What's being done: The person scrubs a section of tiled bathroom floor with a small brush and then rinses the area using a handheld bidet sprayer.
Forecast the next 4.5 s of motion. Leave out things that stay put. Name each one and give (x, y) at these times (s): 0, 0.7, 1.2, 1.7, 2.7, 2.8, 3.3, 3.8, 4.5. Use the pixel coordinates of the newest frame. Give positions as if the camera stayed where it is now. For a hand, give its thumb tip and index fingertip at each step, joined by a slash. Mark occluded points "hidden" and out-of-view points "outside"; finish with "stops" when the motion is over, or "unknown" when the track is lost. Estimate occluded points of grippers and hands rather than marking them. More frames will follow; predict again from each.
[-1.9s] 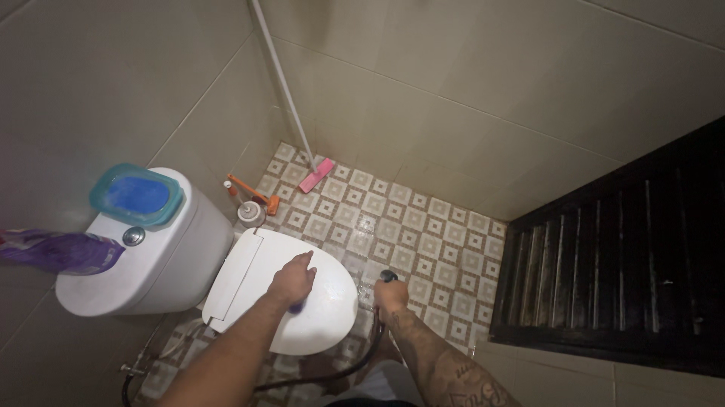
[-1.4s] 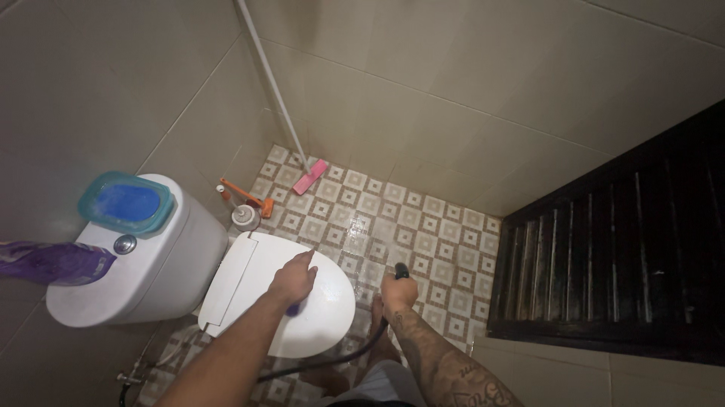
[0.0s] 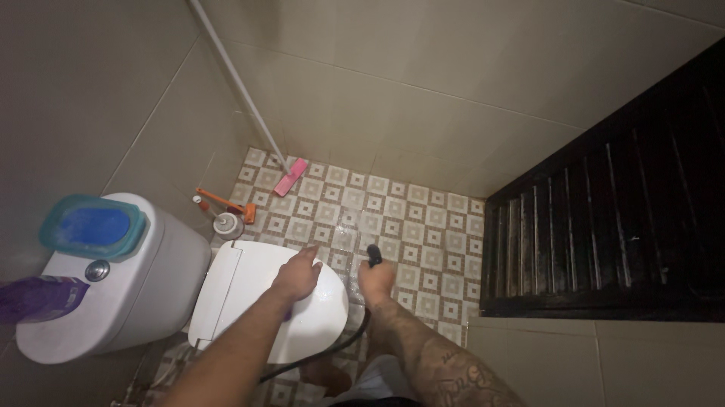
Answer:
black bidet sprayer with hose: (374, 257) (353, 244) (387, 255) (413, 264) (428, 280) (428, 279) (434, 292) (439, 308) (432, 276)
left hand: (318, 264)/(313, 246) (307, 264)/(300, 246) (322, 268)/(318, 249) (340, 270)/(338, 250) (350, 272)/(350, 253) (350, 272)/(350, 253) (349, 275)/(349, 257) (347, 279)/(350, 259) (339, 265)/(336, 246)
right hand: (365, 262)/(370, 266) (343, 250)/(349, 254) (376, 259)/(376, 264) (401, 265)/(404, 273) (416, 279)/(419, 288) (416, 277)/(419, 286) (422, 291)/(424, 300) (426, 304)/(424, 314) (420, 272)/(422, 277)

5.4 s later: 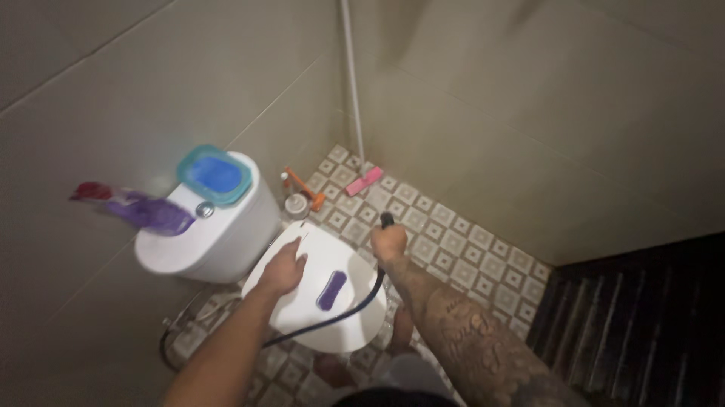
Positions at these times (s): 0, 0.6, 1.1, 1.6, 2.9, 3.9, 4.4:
black bidet sprayer with hose: (387, 222) (378, 200) (369, 198) (374, 201) (437, 300) (403, 387) outside
left hand: (305, 255)/(298, 237) (314, 254)/(298, 243) (324, 267)/(305, 260) (320, 291)/(299, 286) (351, 311)/(343, 295) outside outside
right hand: (377, 222)/(376, 233) (371, 205)/(371, 211) (363, 205)/(364, 207) (369, 209)/(368, 210) (428, 306)/(427, 307) (399, 400)/outside outside

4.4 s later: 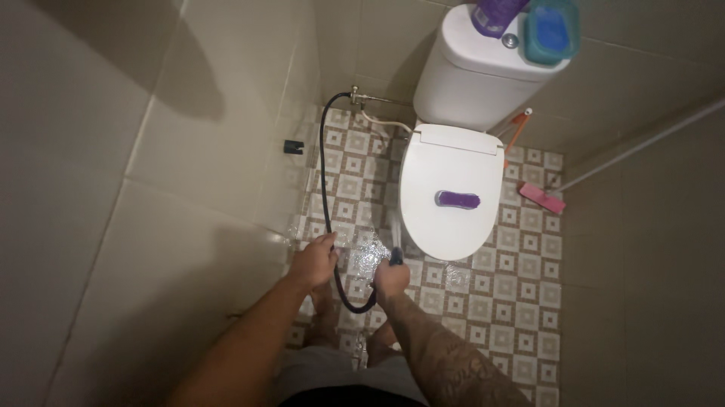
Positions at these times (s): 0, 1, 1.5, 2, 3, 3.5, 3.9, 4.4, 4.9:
black bidet sprayer with hose: (397, 258) (442, 307) (453, 317) (441, 322) (532, 290) (567, 229) (592, 218) (597, 203) (601, 215)
left hand: (336, 251)/(333, 233) (364, 263)/(365, 245) (393, 257)/(396, 241) (407, 260)/(411, 243) (488, 247)/(491, 233) (538, 209)/(539, 194) (547, 175)/(546, 164) (566, 157)/(564, 150) (558, 163)/(556, 155)
right hand: (384, 258)/(383, 263) (429, 301)/(425, 304) (441, 312)/(437, 312) (433, 311)/(433, 313) (522, 279)/(516, 282) (554, 224)/(550, 228) (579, 210)/(576, 212) (587, 196)/(577, 201) (593, 207)/(583, 213)

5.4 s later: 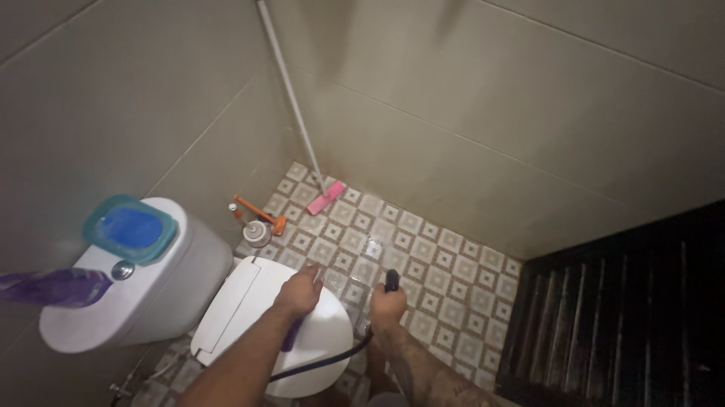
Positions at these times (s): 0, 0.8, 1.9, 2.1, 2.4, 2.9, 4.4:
black bidet sprayer with hose: (392, 280) (440, 327) (341, 279) (344, 265) (328, 250) (311, 251) (295, 246)
left hand: (319, 280)/(314, 265) (366, 290)/(367, 275) (300, 290)/(296, 275) (294, 289)/(290, 274) (287, 275)/(281, 261) (277, 279)/(271, 264) (292, 268)/(293, 280)
right hand: (381, 283)/(383, 290) (428, 323)/(428, 330) (333, 286)/(335, 294) (336, 271)/(337, 281) (319, 259)/(322, 267) (304, 261)/(309, 264) (313, 210)/(303, 227)

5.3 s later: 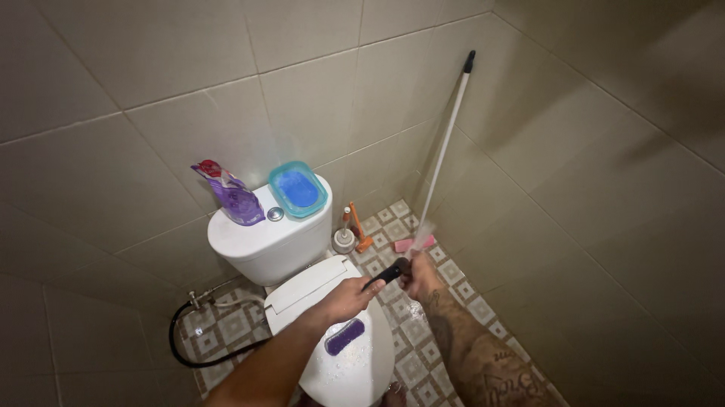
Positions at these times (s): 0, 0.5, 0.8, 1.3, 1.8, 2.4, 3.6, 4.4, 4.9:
black bidet sprayer with hose: (395, 270) (401, 265) (420, 275) (390, 312) (416, 300) (412, 258) (484, 363) (484, 395) (499, 406)
left hand: (382, 283)/(368, 301) (387, 282)/(385, 284) (387, 296)/(384, 302) (393, 267)/(387, 276) (391, 280)/(388, 280) (386, 258)/(389, 266) (382, 303)/(379, 298) (413, 325)/(414, 314) (430, 332)/(431, 323)
right hand: (416, 248)/(407, 258) (384, 267)/(382, 274) (405, 278)/(403, 291) (377, 321)/(381, 332) (402, 304)/(404, 318) (398, 266)/(400, 276) (468, 355)/(463, 369) (468, 383)/(462, 394) (482, 391)/(476, 400)

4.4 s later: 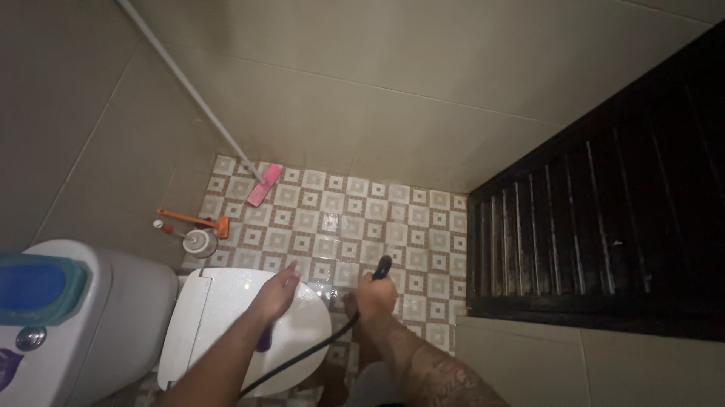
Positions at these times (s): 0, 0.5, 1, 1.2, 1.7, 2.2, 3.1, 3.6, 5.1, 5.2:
black bidet sprayer with hose: (383, 268) (396, 267) (405, 276) (383, 259) (319, 239) (202, 325) outside outside (388, 373) (384, 387)
left hand: (296, 274)/(292, 262) (310, 268)/(309, 256) (291, 276)/(290, 263) (281, 276)/(281, 264) (230, 300)/(227, 288) (180, 396)/(165, 398) outside outside (460, 355)/(469, 364) (455, 362)/(464, 372)
right hand: (367, 273)/(370, 282) (378, 269)/(380, 277) (386, 276)/(388, 287) (369, 265)/(373, 274) (311, 252)/(316, 255) (215, 337)/(228, 324) outside outside (369, 368)/(369, 372) (365, 381)/(364, 382)

